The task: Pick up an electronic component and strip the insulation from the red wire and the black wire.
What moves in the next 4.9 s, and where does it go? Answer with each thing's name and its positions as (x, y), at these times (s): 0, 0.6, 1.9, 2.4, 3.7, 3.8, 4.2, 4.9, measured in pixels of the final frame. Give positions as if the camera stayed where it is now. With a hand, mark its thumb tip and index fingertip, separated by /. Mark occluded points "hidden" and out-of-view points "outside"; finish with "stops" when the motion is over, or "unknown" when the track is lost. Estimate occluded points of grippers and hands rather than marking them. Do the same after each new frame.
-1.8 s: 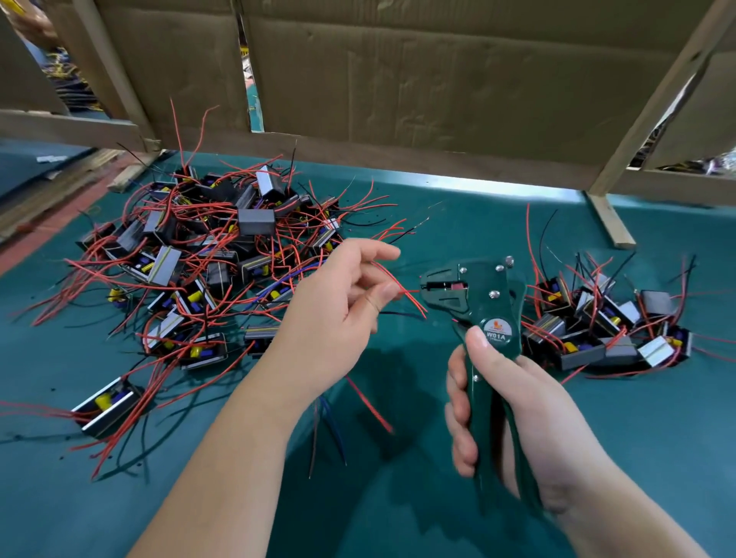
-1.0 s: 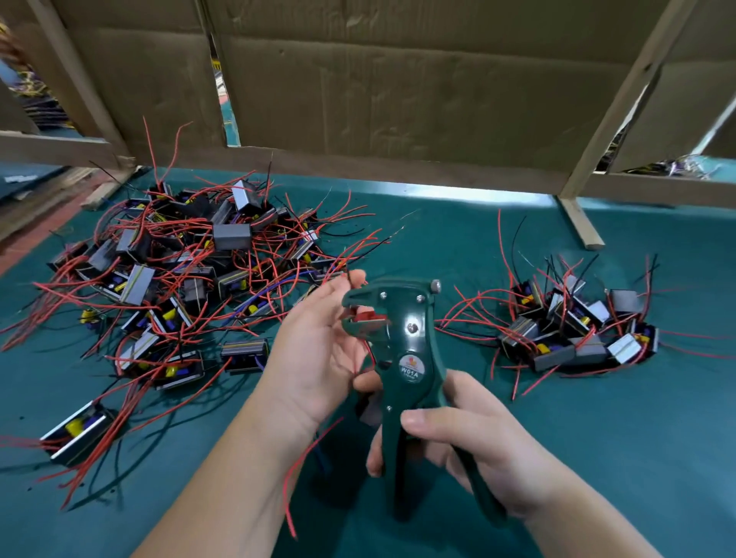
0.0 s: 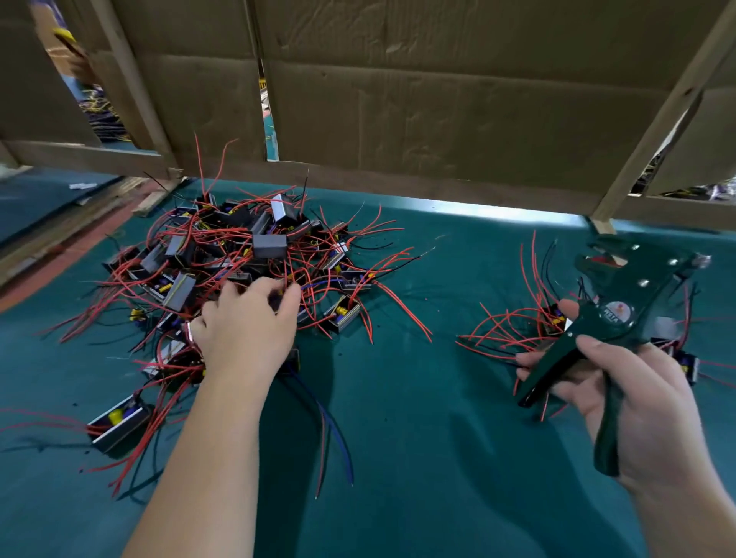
green wire stripper: (611, 321) (608, 322) (521, 353) (485, 373) (496, 372) (496, 373) (501, 373) (495, 376)
grey component with wires: hidden (258, 206) (406, 303) (374, 337) (363, 379) (362, 380) (358, 384) hidden
left hand: (292, 282)/(281, 286) (295, 255)/(280, 212) (379, 281)/(400, 268) (365, 281)/(376, 274) (420, 305)/(420, 305) (418, 304)/(421, 303) (413, 304)/(424, 309) (415, 312)/(418, 310)
right hand: (578, 340)/(567, 317) (580, 344)/(566, 315) (515, 378)/(431, 347) (478, 428)/(423, 391) (477, 407)/(424, 394) (475, 402)/(429, 395) (479, 405)/(431, 403) (472, 406)/(433, 405)

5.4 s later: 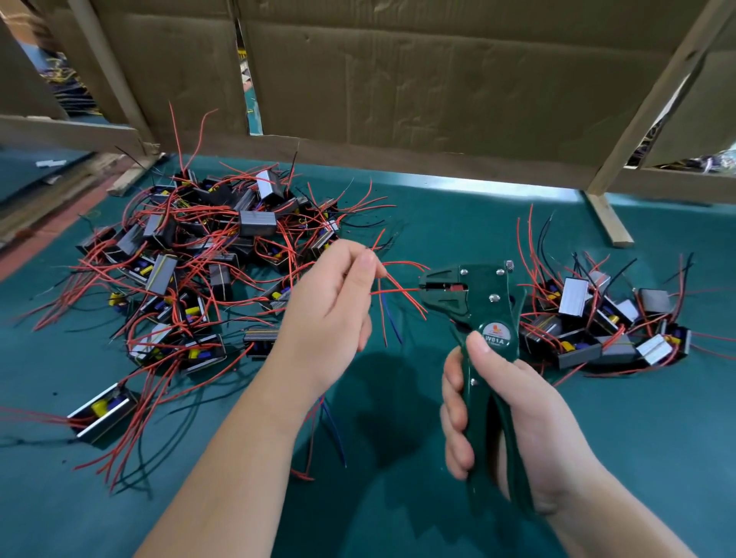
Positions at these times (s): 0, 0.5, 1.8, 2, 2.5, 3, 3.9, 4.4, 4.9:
green wire stripper: (491, 342) (492, 337) (479, 350) (481, 355) (480, 361) (478, 367) (499, 337) (510, 323) (447, 357)
grey component with wires: hidden hidden (317, 386) (318, 388) (302, 392) (297, 394) (303, 384) (336, 399) (392, 332)
left hand: (365, 251)/(380, 275) (388, 264)/(407, 268) (390, 282)/(397, 317) (392, 290)/(396, 328) (385, 308)/(377, 345) (379, 314)/(371, 348) (378, 302)/(372, 332) (411, 315)/(410, 347) (376, 270)/(376, 247)
right hand: (468, 345)/(448, 386) (505, 356)/(425, 355) (485, 374)/(398, 374) (490, 373)/(409, 387) unknown

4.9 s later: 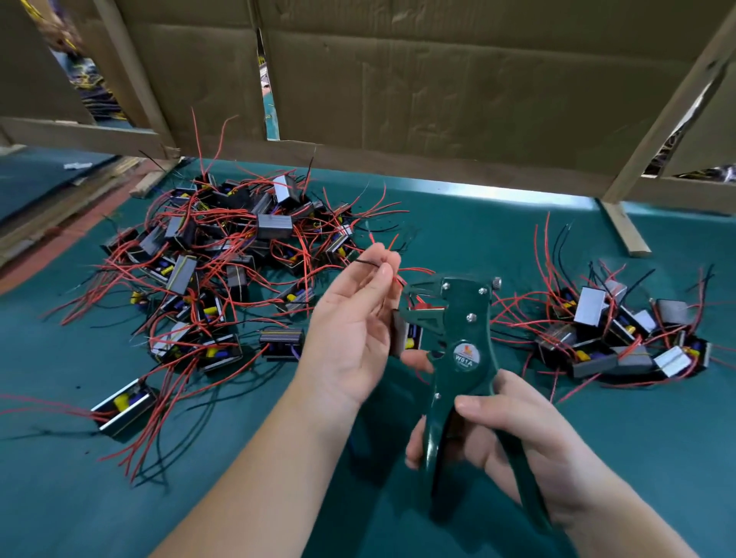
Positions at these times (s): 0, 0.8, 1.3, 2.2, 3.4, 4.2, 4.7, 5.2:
green wire stripper: (463, 362) (584, 316) (585, 317) (583, 317) (551, 322) (504, 355) (499, 358) (506, 346)
grey component with wires: (408, 336) (537, 297) (541, 307) stops
grey component with wires: (181, 274) hidden hidden (426, 340) (410, 367) (390, 349) (379, 353) (371, 363)
left hand: (393, 274)/(393, 251) (233, 258)/(203, 217) (229, 218)/(227, 220) (431, 312)/(429, 314) (446, 295)/(457, 302) (426, 289)/(431, 283) (422, 295)/(428, 294) (398, 277)/(411, 313)
right hand: (450, 406)/(398, 359) (537, 336)/(537, 332) (537, 342)/(534, 328) (588, 348)/(502, 308) (538, 360)/(465, 317) (496, 395)/(431, 384) (481, 402)/(439, 395) (468, 352)/(461, 383)

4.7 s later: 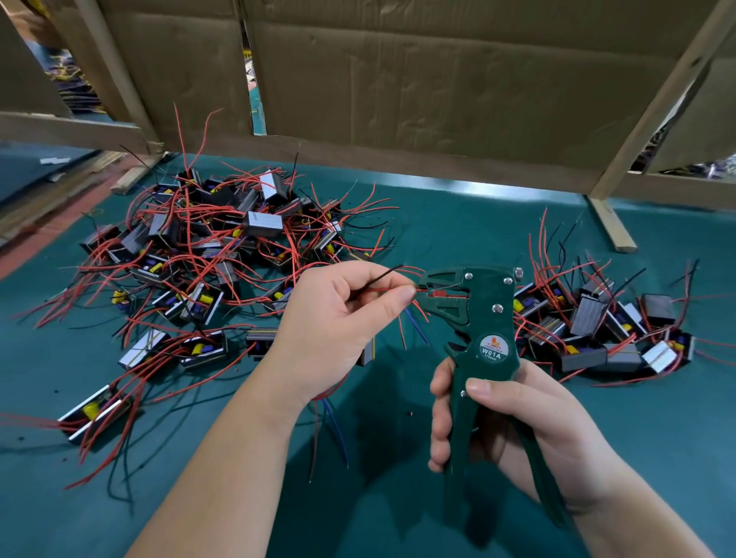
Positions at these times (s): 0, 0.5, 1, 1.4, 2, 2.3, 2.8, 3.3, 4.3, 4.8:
green wire stripper: (488, 356) (495, 343) (484, 348) (480, 356) (484, 357) (485, 359) (492, 347) (514, 331) (590, 308) (521, 319)
grey component with wires: (367, 351) (359, 361) (355, 366) (351, 369) (350, 369) (351, 370) (364, 372) (381, 353) (528, 299) hidden
left hand: (410, 292)/(416, 291) (386, 274)/(400, 311) (405, 292)/(408, 303) (403, 295)/(406, 305) (403, 295)/(408, 305) (406, 299)/(406, 310) (394, 295)/(395, 286) (384, 270)/(398, 256) (227, 263)/(229, 273) (259, 238)/(253, 239)
right hand: (469, 400)/(428, 393) (456, 349)/(450, 380) (487, 379)/(417, 379) (470, 392)/(422, 396) (471, 393)/(429, 398) (468, 396)/(430, 401) (455, 358)/(452, 392) (510, 367)/(440, 339) (554, 329)/(545, 302) (506, 341)/(488, 333)

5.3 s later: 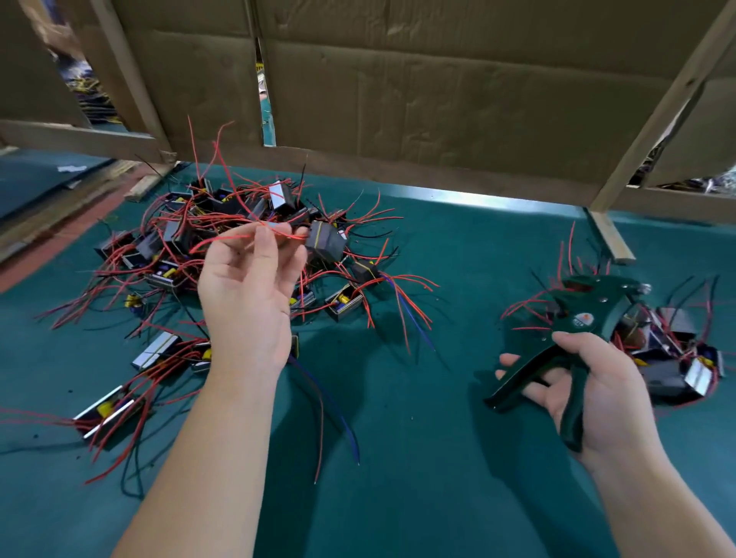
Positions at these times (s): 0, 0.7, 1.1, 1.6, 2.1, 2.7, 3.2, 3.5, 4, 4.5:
green wire stripper: (577, 329) (492, 344) (526, 329) (488, 348) (487, 348) (515, 335) (514, 335) (517, 333) (494, 348) (488, 356)
grey component with wires: (325, 242) (392, 361) (443, 356) (416, 380) (407, 348) (418, 345) (427, 343) hidden hidden hidden
left hand: (264, 229)/(265, 232) (331, 251)/(348, 242) (375, 330)/(448, 315) (444, 324)/(446, 343) (387, 281)/(410, 292) (414, 294)/(408, 309) (435, 307)/(430, 324) (432, 319)/(442, 317) (411, 300)/(421, 291) (410, 290)/(396, 262)
right hand: (545, 337)/(551, 336) (520, 372)/(423, 353) (549, 353)/(448, 319) (507, 385)/(438, 369) (495, 380)/(414, 326) (528, 370)/(443, 323) (517, 372)/(439, 328) (521, 364)/(444, 320) (499, 377)/(417, 369) (479, 388)/(416, 377)

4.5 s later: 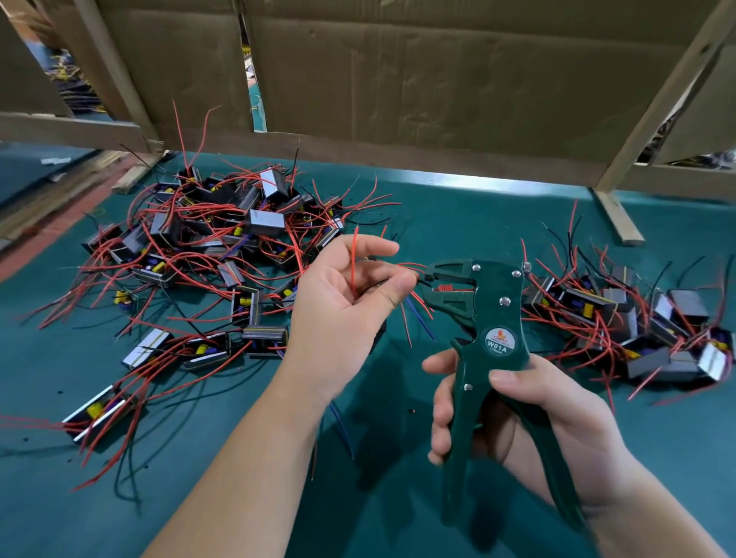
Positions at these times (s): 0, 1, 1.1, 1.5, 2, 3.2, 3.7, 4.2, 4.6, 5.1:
green wire stripper: (495, 349) (500, 350) (499, 351) (501, 354) (528, 327) (495, 357) (495, 358) (521, 331) (472, 355) (611, 304)
grey component with wires: hidden hidden hidden hidden (366, 334) (373, 348) (372, 348) (370, 348) (407, 368) (525, 309)
left hand: (409, 279)/(394, 249) (423, 281)/(403, 266) (421, 282)/(403, 270) (419, 284)/(406, 268) (378, 256)/(397, 245) (416, 285)/(420, 291) (414, 286)/(419, 291) (392, 289)/(407, 279) (403, 264)/(410, 276) (212, 233)/(243, 246)
right hand: (485, 384)/(417, 371) (479, 383)/(434, 378) (477, 386)/(435, 381) (482, 373)/(445, 392) (529, 343)/(454, 334) (481, 379)/(436, 390) (488, 359)/(442, 396) (519, 336)/(457, 338) (450, 390)/(389, 357) (562, 328)/(525, 292)

